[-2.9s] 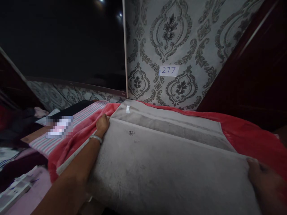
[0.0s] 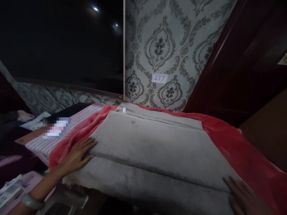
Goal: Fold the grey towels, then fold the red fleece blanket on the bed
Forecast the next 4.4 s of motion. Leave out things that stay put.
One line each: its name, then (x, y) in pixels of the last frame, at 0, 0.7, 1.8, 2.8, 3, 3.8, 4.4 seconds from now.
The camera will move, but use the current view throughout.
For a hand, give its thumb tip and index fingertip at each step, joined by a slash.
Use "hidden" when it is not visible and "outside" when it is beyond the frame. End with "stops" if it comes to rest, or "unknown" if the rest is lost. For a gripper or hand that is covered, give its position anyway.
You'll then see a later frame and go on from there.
grey towel: (155, 146) (155, 146) (158, 152) (150, 146) (152, 147) (171, 151) (172, 150)
left hand: (92, 154)/(99, 144) (85, 151)/(94, 146) (83, 150)/(82, 147) (82, 149)/(82, 146) (83, 145)/(84, 145) (155, 167)/(163, 166) (159, 167)/(166, 163)

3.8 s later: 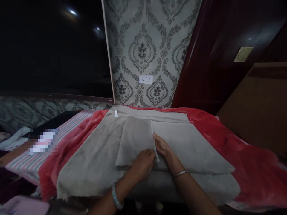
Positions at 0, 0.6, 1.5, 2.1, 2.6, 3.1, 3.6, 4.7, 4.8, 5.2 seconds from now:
left hand: (151, 162)/(158, 159) (154, 161)/(161, 156) (155, 164)/(162, 158) (142, 154)/(146, 147) (138, 159)/(139, 148) (137, 160)/(140, 150) (143, 155)/(144, 143) (146, 132)/(149, 126) (146, 132)/(148, 124) (146, 132)/(146, 124)
right hand: (152, 134)/(146, 132) (157, 136)/(154, 130) (157, 135)/(155, 131) (159, 136)/(158, 133) (159, 136)/(160, 133) (158, 131)/(155, 125) (145, 135)/(143, 128) (150, 157)/(142, 150) (149, 137)/(146, 131) (147, 128)/(146, 123)

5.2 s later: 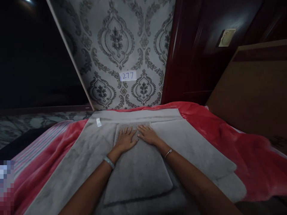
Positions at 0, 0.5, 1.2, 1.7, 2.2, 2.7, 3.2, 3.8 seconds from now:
grey towel: (159, 155) (159, 155) (159, 155) (162, 155) (157, 158) (148, 152) (146, 150) (146, 149)
left hand: (137, 140)/(136, 130) (124, 149)/(124, 138) (168, 186)/(163, 162) (167, 185)/(168, 168) (158, 168)/(158, 156) (134, 147)/(133, 139) (133, 138)/(134, 130) (131, 142)/(132, 132)
right hand: (137, 135)/(136, 128) (138, 137)/(138, 129) (214, 184)/(209, 169) (224, 160)/(224, 159) (197, 138)/(193, 136) (149, 184)/(136, 167) (150, 180)/(137, 168) (145, 183)/(134, 173)

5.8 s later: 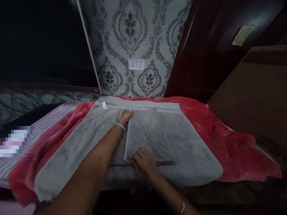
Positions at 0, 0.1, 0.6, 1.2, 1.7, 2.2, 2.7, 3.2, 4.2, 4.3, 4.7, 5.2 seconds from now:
left hand: (134, 110)/(132, 113) (133, 110)/(132, 112) (132, 111)/(131, 112) (142, 127)/(142, 116) (143, 153)/(143, 140) (144, 165)/(149, 150) (143, 126)/(146, 121) (144, 116)/(143, 111) (153, 112)/(154, 111) (153, 113)/(153, 110) (141, 131)/(144, 123) (138, 134)/(141, 126)
right hand: (134, 160)/(133, 161) (134, 159)/(133, 160) (140, 154)/(137, 147) (149, 148)/(146, 139) (151, 144)/(147, 136) (139, 127)/(137, 120) (133, 155)/(127, 141) (140, 166)/(130, 152) (147, 166)/(139, 149) (147, 171)/(140, 152) (140, 152)/(135, 142) (142, 168)/(136, 156)

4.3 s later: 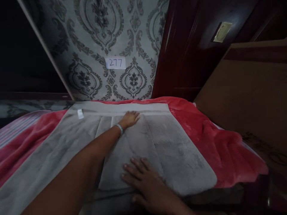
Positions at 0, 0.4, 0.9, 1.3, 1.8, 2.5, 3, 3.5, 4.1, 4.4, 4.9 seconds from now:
left hand: (139, 118)/(140, 114) (124, 145)/(129, 134) (121, 149)/(126, 137) (108, 185)/(116, 169) (105, 188)/(112, 182) (106, 191)/(110, 186) (114, 184)/(116, 181) (114, 186)/(117, 183) (115, 191)/(120, 188) (113, 194)/(119, 192) (111, 201)/(115, 201)
right hand: (130, 208)/(121, 179) (122, 177)/(115, 162) (125, 200)/(117, 182) (159, 187)/(151, 174) (161, 179)/(151, 172) (151, 178)/(144, 170) (147, 199)/(137, 194) (136, 185)/(132, 186) (135, 184)/(132, 186) (135, 187)/(133, 190) (142, 192)/(137, 176)

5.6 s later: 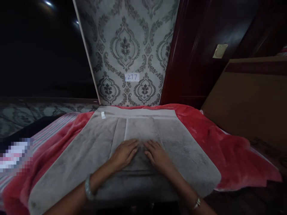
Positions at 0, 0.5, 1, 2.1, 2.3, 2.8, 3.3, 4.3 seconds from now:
left hand: (136, 150)/(141, 143) (140, 134)/(140, 126) (136, 128)/(133, 122) (128, 175)/(132, 168) (128, 174)/(132, 168) (125, 176)/(132, 167) (126, 178)/(131, 168) (125, 173)/(131, 165)
right hand: (144, 154)/(142, 144) (138, 156)/(135, 145) (139, 155)/(136, 145) (119, 131)/(118, 126) (119, 126)/(119, 122) (114, 147)/(110, 139) (114, 132)/(112, 128) (147, 135)/(145, 128)

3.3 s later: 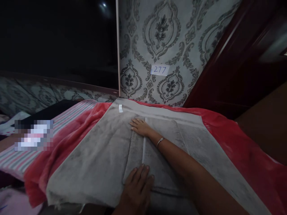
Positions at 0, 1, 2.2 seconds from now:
grey towel: (158, 152) (158, 152) (166, 147)
left hand: (145, 188)/(153, 178) (145, 183)/(154, 176) (165, 160)/(169, 157)
right hand: (131, 129)/(129, 123) (168, 140)/(166, 130) (204, 164)/(193, 156)

